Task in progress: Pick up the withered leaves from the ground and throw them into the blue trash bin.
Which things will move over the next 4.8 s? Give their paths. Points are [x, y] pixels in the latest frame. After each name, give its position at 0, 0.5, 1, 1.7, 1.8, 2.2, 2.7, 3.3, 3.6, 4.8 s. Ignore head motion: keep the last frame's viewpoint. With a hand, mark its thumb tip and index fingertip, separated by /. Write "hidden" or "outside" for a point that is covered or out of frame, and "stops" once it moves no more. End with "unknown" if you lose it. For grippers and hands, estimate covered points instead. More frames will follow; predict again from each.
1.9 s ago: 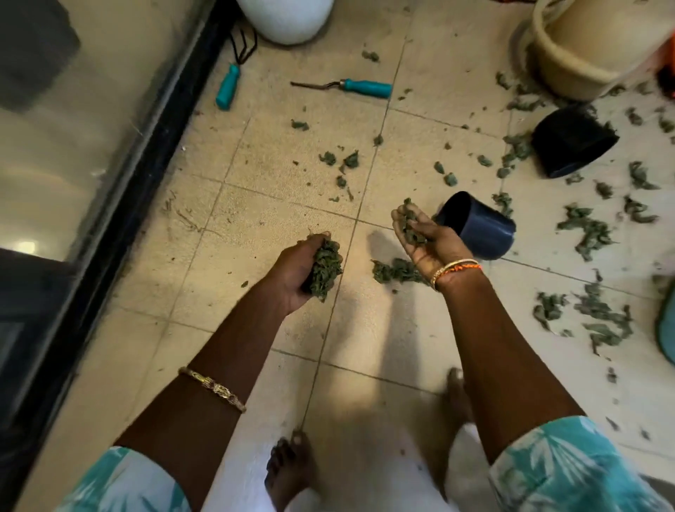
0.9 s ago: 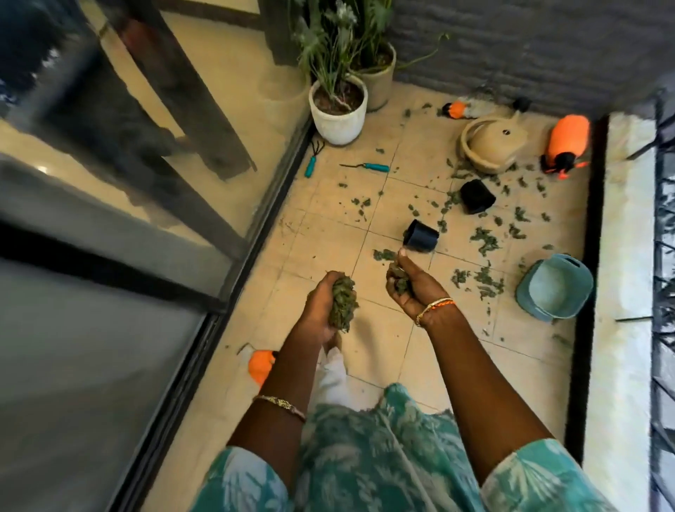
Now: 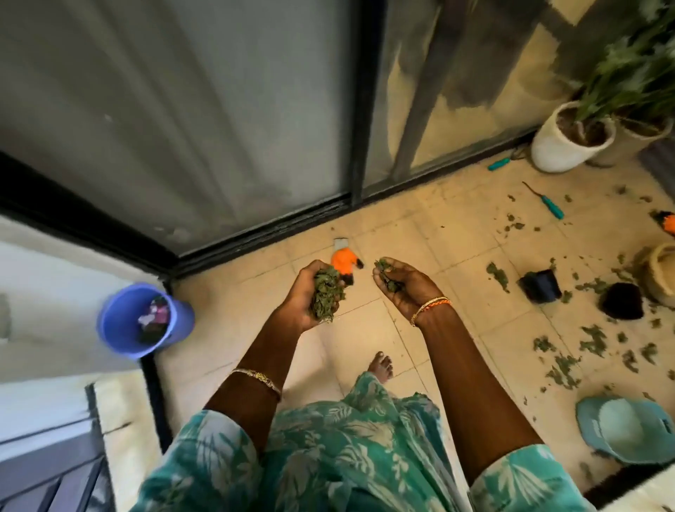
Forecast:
large bunch of withered leaves: [327, 292] [145, 346] [145, 334] [143, 335] [143, 335] [143, 335] [143, 335] [143, 335] hidden hidden
small bunch of withered leaves: [389, 277] [191, 318] [164, 315] [156, 326] [156, 326] [156, 326] [156, 326] [156, 326] hidden hidden
left hand: [322, 272]/[327, 282] [124, 329]/[118, 337] [121, 325]/[126, 323] [122, 344]/[130, 343] [120, 347]/[127, 348] [123, 353]/[128, 354] [194, 344]/[179, 314] [402, 407]/[406, 357] [528, 452]/[550, 401] [633, 321]/[657, 305]
right hand: [376, 277]/[372, 264] [174, 327]/[160, 313] [147, 314]/[134, 313] [143, 310]/[147, 313] [148, 309]/[146, 314] [150, 313]/[157, 320] [235, 323]/[262, 304] [458, 443]/[495, 425] [574, 501]/[620, 498] [628, 393]/[658, 398]

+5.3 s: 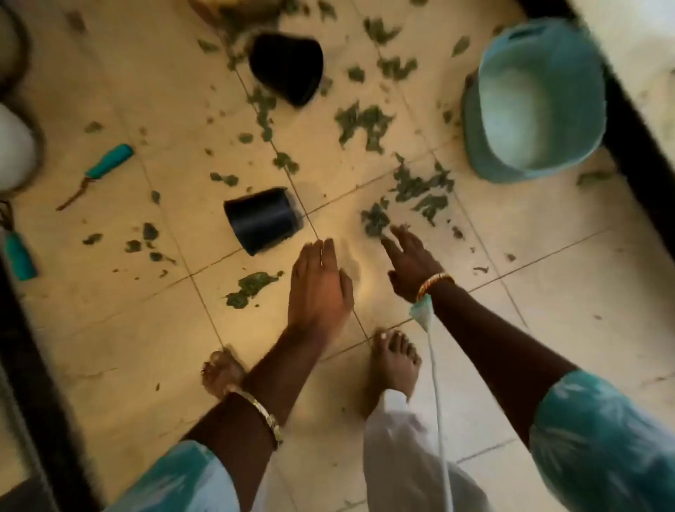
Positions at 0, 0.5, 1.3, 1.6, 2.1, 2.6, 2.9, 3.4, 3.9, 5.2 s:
handful of withered leaves: [374, 220] [371, 219] [403, 200] [392, 211] [377, 226] [367, 225] [356, 227] [351, 228] [359, 233] [384, 233]
left hand: [341, 268]/[325, 235] [335, 215]/[338, 203] [356, 199]/[365, 204] [371, 211]/[380, 218] [391, 212]/[378, 220] [373, 206]/[368, 217] [355, 206]/[359, 214] [361, 209]/[347, 220] [364, 209]/[358, 222] [393, 216]/[385, 221]
right hand: [391, 268]/[387, 229] [367, 234]/[365, 200] [404, 202]/[396, 196] [368, 225]/[361, 219] [477, 258]/[504, 253] [397, 226]/[421, 213] [398, 234]/[400, 221] [386, 231]/[384, 221] [391, 261]/[417, 233] [435, 206]/[432, 197]

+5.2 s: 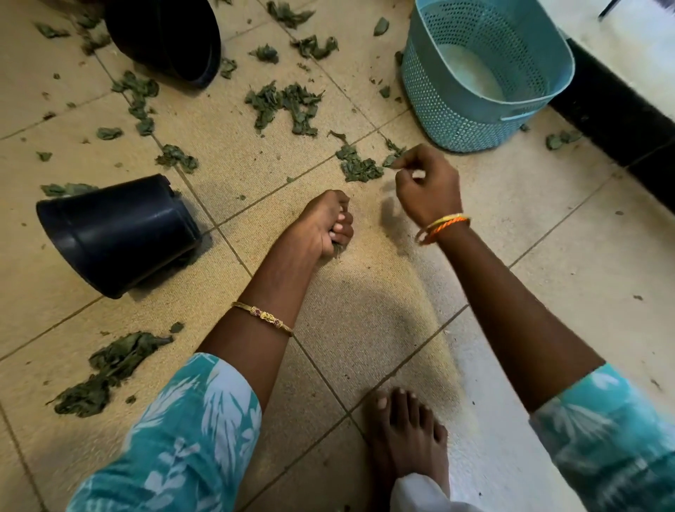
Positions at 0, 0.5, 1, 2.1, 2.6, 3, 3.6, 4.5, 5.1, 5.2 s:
handful of withered leaves: [339, 230] [331, 227] [366, 228] [427, 200] [460, 200] [478, 207] [450, 189] [438, 183] [412, 191] [405, 184]
left hand: [347, 206]/[339, 208] [343, 202]/[330, 211] [371, 204]/[393, 218] [442, 180]/[434, 183] [476, 175]/[490, 195] [488, 188]/[498, 194] [461, 165]/[465, 175] [449, 161]/[452, 168] [421, 160]/[427, 172] [412, 156]/[423, 167]
right hand: [405, 170]/[398, 160] [395, 196]/[385, 173] [438, 202]/[434, 188] [543, 143]/[556, 130] [558, 158]/[566, 142] [510, 192]/[510, 163] [499, 137]/[507, 91] [501, 119]/[497, 101] [492, 141]/[488, 130] [456, 152]/[456, 138]

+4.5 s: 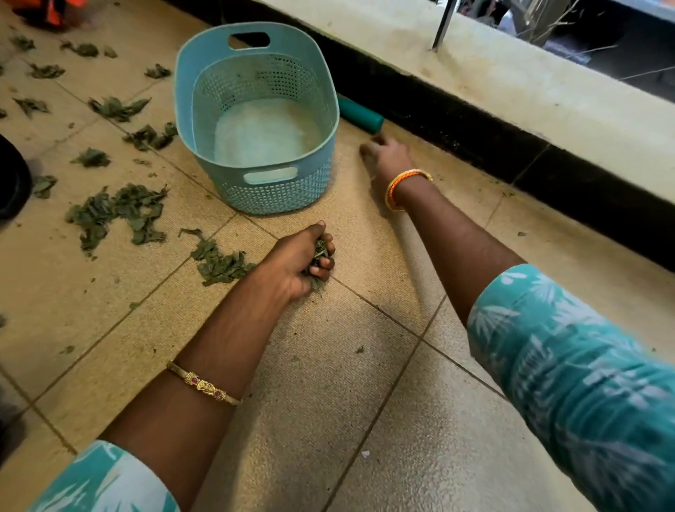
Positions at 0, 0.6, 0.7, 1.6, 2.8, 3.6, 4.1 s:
handful of withered leaves: [320, 257] [285, 280] [272, 275] [94, 362] [166, 350] outside outside
clump of withered leaves: [220, 264] [220, 264] [220, 264] [220, 264] [187, 325] hidden hidden
left hand: [326, 227]/[327, 239] [288, 240]/[293, 256] [274, 239]/[283, 255] [112, 324]/[82, 347] [157, 312]/[177, 314] outside outside
right hand: [376, 164]/[367, 146] [353, 205]/[344, 194] [307, 235]/[299, 220] [217, 288]/[244, 240] [150, 328]/[131, 329] outside outside

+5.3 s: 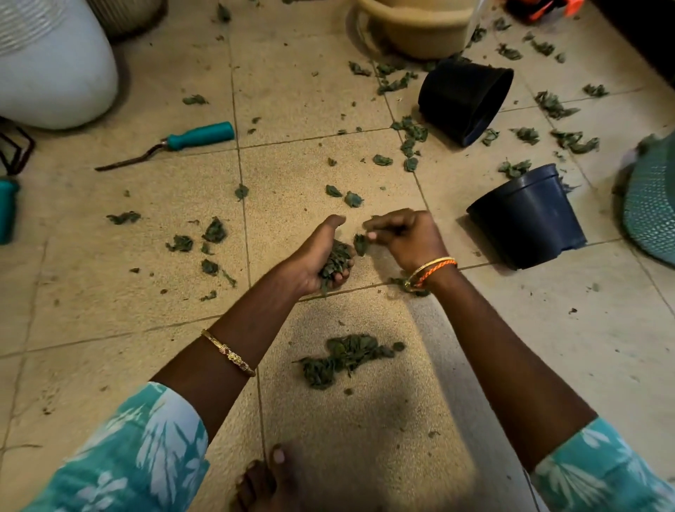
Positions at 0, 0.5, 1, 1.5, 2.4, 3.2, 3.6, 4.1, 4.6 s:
handful of withered leaves: [336, 262] [309, 249] [288, 247] [307, 270] [295, 262] [327, 281] [314, 286] [309, 284] [316, 285]
small clump of withered leaves: [413, 282] [413, 282] [413, 282] [413, 282] [413, 282] [413, 282] [411, 269] [402, 261] [390, 251]
left hand: [345, 220]/[352, 254] [316, 215]/[318, 236] [295, 211]/[299, 229] [315, 218]/[325, 255] [308, 240]/[295, 252] [340, 251]/[345, 272] [329, 267]/[320, 274] [326, 271]/[329, 277] [339, 256]/[339, 274]
right hand: [369, 236]/[364, 227] [351, 210]/[347, 188] [349, 215]/[336, 215] [315, 258]/[302, 262] [354, 240]/[389, 207] [345, 262]/[342, 248] [392, 273]/[397, 243] [413, 294]/[394, 271] [394, 255]/[387, 244]

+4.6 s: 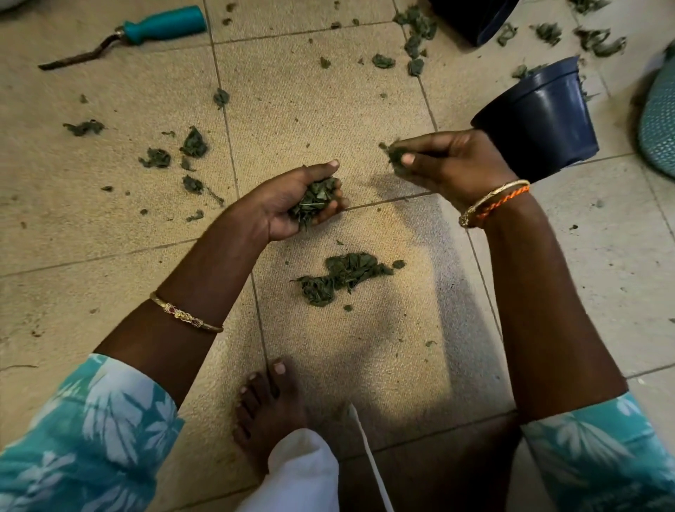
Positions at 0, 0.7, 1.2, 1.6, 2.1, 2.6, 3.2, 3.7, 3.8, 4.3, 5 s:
handful of withered leaves: [314, 200] [288, 215] [261, 209] [273, 185] [247, 198] [226, 210] [231, 221] [244, 220] [246, 217] [239, 210] [195, 240]
long clump of withered leaves: [343, 276] [343, 276] [343, 276] [343, 276] [343, 276] [343, 276] [334, 253] [341, 251] [348, 209] [238, 211] hidden
small clump of withered leaves: [397, 157] [291, 210] hidden hidden hidden hidden hidden hidden hidden hidden hidden
left hand: [339, 167]/[339, 186] [319, 185]/[310, 194] [289, 174]/[282, 192] [285, 133]/[315, 165] [265, 180]/[259, 181] [247, 196]/[239, 188] [260, 194]/[259, 205] [274, 194]/[266, 202] [273, 191]/[265, 201] [255, 184]/[268, 188] [205, 218]/[202, 216]
right hand: [400, 163]/[393, 150] [364, 286]/[371, 237] [357, 183]/[343, 168] [279, 164]/[271, 164] [344, 159]/[327, 156] [302, 310]/[290, 238] [328, 282]/[322, 255] [327, 258]/[326, 254] [318, 223]/[319, 218] [240, 147]/[236, 162] [319, 309]/[313, 293]

